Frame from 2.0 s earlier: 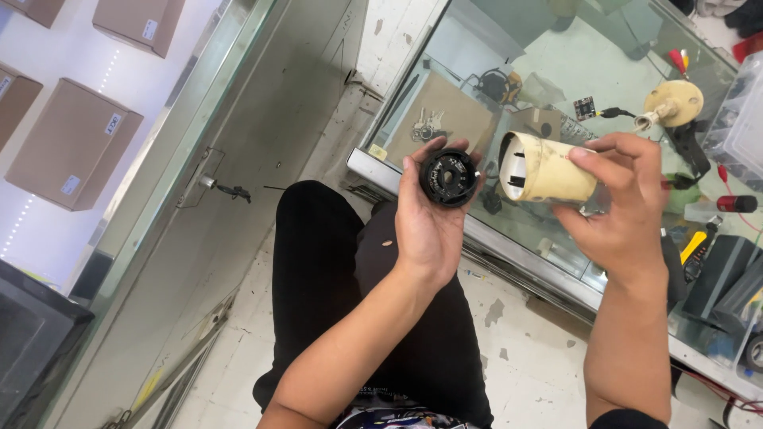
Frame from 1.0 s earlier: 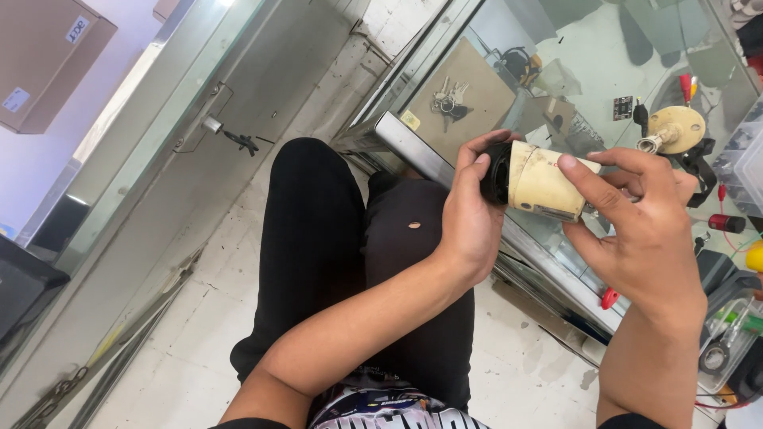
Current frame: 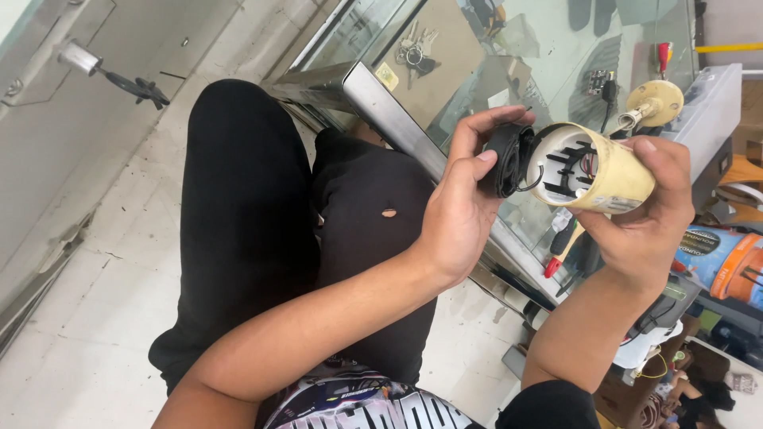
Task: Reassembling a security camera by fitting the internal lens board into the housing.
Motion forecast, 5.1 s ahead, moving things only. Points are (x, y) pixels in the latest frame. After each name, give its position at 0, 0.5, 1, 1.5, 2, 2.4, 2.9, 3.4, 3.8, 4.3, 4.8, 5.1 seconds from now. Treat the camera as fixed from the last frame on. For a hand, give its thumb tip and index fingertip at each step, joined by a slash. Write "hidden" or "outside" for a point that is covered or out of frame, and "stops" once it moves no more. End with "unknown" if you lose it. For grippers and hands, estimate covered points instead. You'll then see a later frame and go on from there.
black round camera lens faceplate: (505, 160) (505, 162) (503, 165) (505, 161) (508, 162) (509, 158) (514, 160) (532, 167) (527, 165) (525, 168) (514, 164) (509, 164)
cream cylindrical camera housing: (591, 170) (574, 176) (561, 180) (565, 178) (574, 181) (604, 183) (568, 135) (558, 139) (623, 175) (599, 184) (578, 174) (570, 175)
left hand: (490, 159)/(516, 114) (496, 165)/(518, 119) (494, 168)/(516, 120) (491, 158)/(517, 117) (494, 148)/(524, 116) (488, 133)/(517, 113) (498, 129)/(531, 108) (512, 133)/(548, 123) (500, 124)/(545, 120) (499, 124)/(539, 126) (488, 122)/(528, 123) (486, 121)/(524, 124)
right hand: (569, 198)/(641, 145) (566, 200)/(631, 149) (564, 202)/(608, 151) (571, 203)/(618, 153) (576, 209)/(633, 154) (594, 212)/(673, 156) (548, 167)/(600, 142) (536, 168)/(586, 147) (601, 215)/(679, 182) (590, 211)/(669, 176) (576, 203)/(641, 149) (569, 205)/(631, 145)

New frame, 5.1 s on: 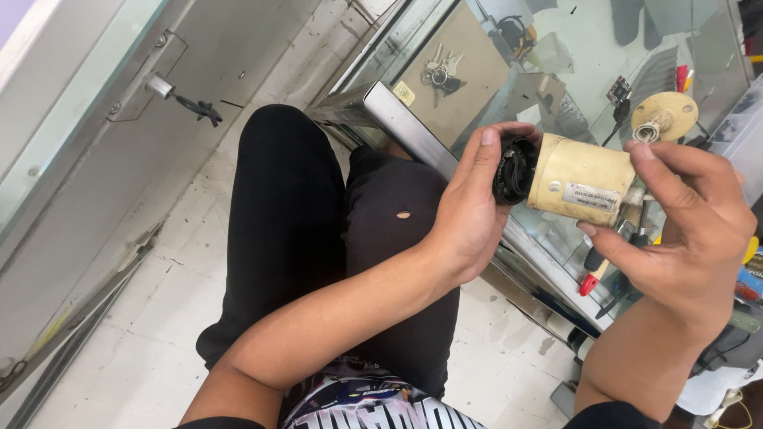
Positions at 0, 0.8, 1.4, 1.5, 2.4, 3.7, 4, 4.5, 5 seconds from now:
black round camera lens faceplate: (514, 170) (507, 170) (509, 173) (514, 173) (519, 180) (519, 177) (517, 175) (525, 175) (552, 178)
cream cylindrical camera housing: (581, 181) (564, 179) (568, 180) (585, 180) (606, 181) (634, 198) (643, 196) (584, 157) (581, 150)
left hand: (488, 130)/(529, 133) (489, 129)/(529, 131) (491, 133)/(536, 125) (491, 133)/(535, 125) (496, 139)/(541, 135) (499, 132)/(539, 140) (506, 137)/(536, 140) (512, 132)/(545, 138) (548, 138)/(570, 141)
right hand: (583, 212)/(639, 150) (587, 210)/(612, 159) (588, 209)/(615, 158) (598, 212)/(637, 153) (613, 214)/(653, 159) (642, 229)/(702, 183) (646, 232)/(716, 180) (558, 185)/(622, 168) (591, 190)/(595, 192)

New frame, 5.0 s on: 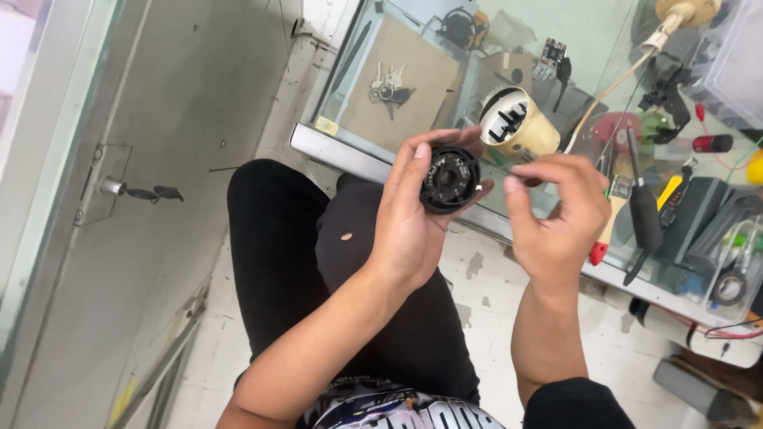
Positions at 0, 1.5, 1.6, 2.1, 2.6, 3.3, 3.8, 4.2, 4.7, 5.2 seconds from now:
black round camera lens faceplate: (448, 179) (444, 177) (444, 174) (456, 181) (449, 193) (466, 180) (506, 203) (492, 192) (479, 180) (479, 182)
cream cylindrical camera housing: (520, 124) (520, 124) (520, 124) (520, 124) (520, 124) (517, 134) (579, 183) (583, 187) (543, 176) (535, 181)
black rubber O-ring: hidden (455, 197) (467, 203) (662, 137) (621, 101) (616, 105) stops
left hand: (428, 146)/(455, 140) (400, 143)/(444, 135) (406, 142)/(445, 135) (454, 168)/(449, 142) (433, 172)/(445, 151) (462, 156)/(463, 142) (491, 192)/(495, 162) (468, 175)/(490, 150) (459, 165)/(481, 140) (457, 166)/(482, 146)
right hand: (511, 174)/(516, 174) (493, 173)/(492, 179) (508, 186)/(513, 189) (694, 137)/(692, 137) (653, 110)/(656, 104) (500, 168)/(553, 122) (580, 215)/(613, 162) (588, 215)/(609, 162) (554, 203)/(557, 154) (541, 212)/(552, 164)

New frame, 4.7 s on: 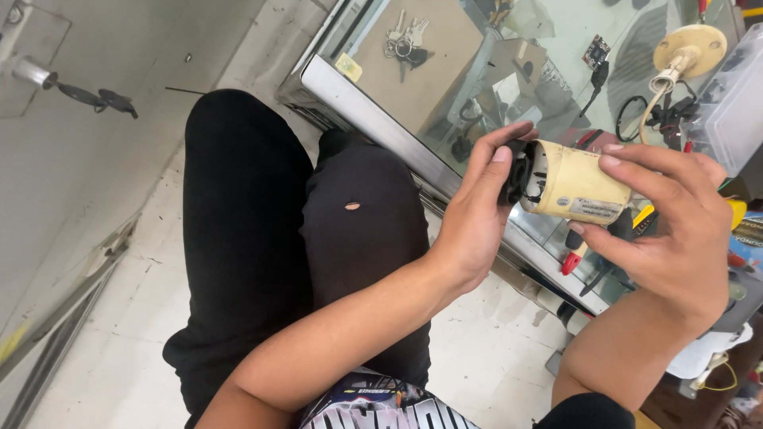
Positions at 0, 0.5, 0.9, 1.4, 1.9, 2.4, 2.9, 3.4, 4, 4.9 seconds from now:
black round camera lens faceplate: (516, 172) (514, 175) (517, 177) (519, 180) (528, 180) (525, 180) (544, 179) (540, 174) (550, 181) (553, 188)
cream cylindrical camera housing: (577, 184) (568, 186) (601, 185) (615, 200) (595, 200) (579, 194) (617, 189) (617, 189) (648, 199) (611, 207)
left hand: (502, 150)/(528, 126) (498, 150)/(526, 134) (497, 153)/(530, 134) (495, 152)/(537, 139) (511, 161)/(542, 145) (513, 161)/(534, 140) (522, 178)/(537, 130) (519, 167)/(540, 137) (535, 175)/(553, 145) (541, 176)/(557, 150)
right hand: (576, 214)/(607, 163) (562, 221)/(597, 173) (609, 231)/(653, 160) (614, 248)/(671, 179) (594, 249)/(643, 181) (586, 242)/(627, 173) (618, 239)/(667, 161) (620, 235)/(669, 159) (654, 247)/(699, 163) (617, 257)/(671, 187)

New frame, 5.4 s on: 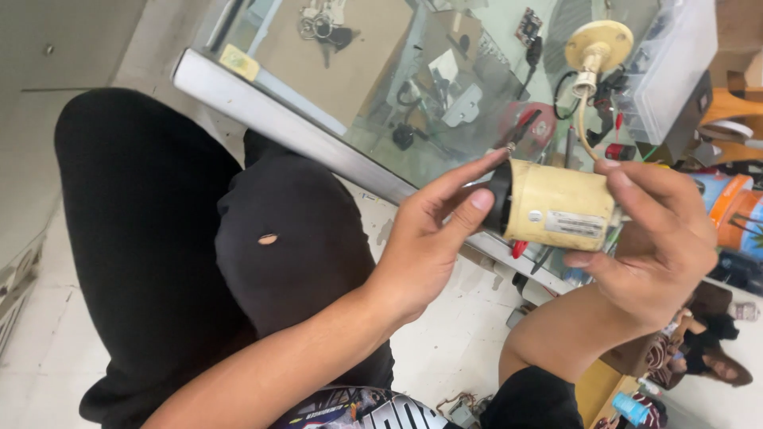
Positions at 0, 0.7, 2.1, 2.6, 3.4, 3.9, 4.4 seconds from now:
black round camera lens faceplate: (497, 198) (494, 198) (552, 226) (585, 234) (575, 232) (585, 254) (563, 218)
cream cylindrical camera housing: (560, 206) (564, 204) (562, 197) (580, 205) (578, 205) (590, 226) (560, 213)
left hand: (488, 193)/(502, 155) (491, 206)/(497, 158) (570, 260)/(583, 213) (573, 260)/(591, 188) (566, 264)/(578, 194) (586, 272)/(594, 201) (588, 245)/(573, 183)
right hand: (572, 258)/(615, 178) (572, 251)/(622, 180) (559, 270)/(601, 205) (606, 247)/(602, 192) (586, 249)/(593, 194) (594, 269)/(600, 215) (569, 248)/(559, 213)

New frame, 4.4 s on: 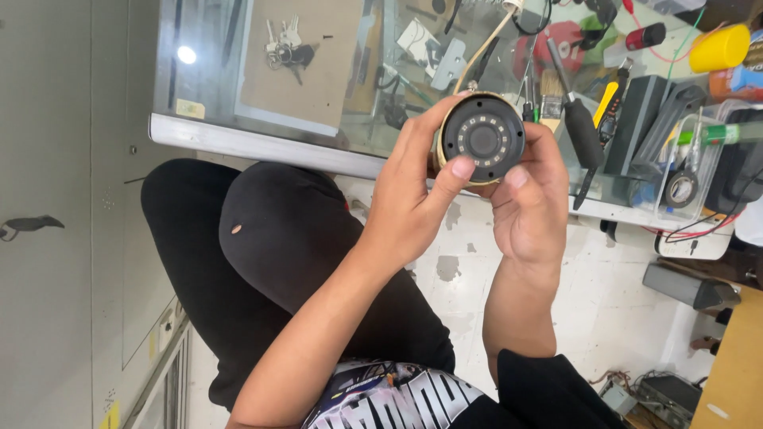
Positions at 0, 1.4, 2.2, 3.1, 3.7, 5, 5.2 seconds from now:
black round camera lens faceplate: (483, 139) (517, 218) (463, 188) (461, 184) (470, 169) (486, 179) (497, 183)
cream cylindrical camera housing: (477, 136) (512, 170) (476, 145) (471, 152) (471, 143) (487, 151) (496, 155)
left hand: (468, 157)/(469, 102) (505, 218)/(489, 129) (472, 170)/(462, 89) (444, 156)/(454, 92) (451, 159)/(451, 89) (480, 201)/(472, 104) (477, 211)/(476, 102)
right hand: (513, 168)/(508, 136) (539, 201)/(536, 159) (471, 200)/(514, 118) (458, 210)/(493, 122) (484, 197)/(490, 110) (493, 216)/(505, 116) (504, 216)/(513, 117)

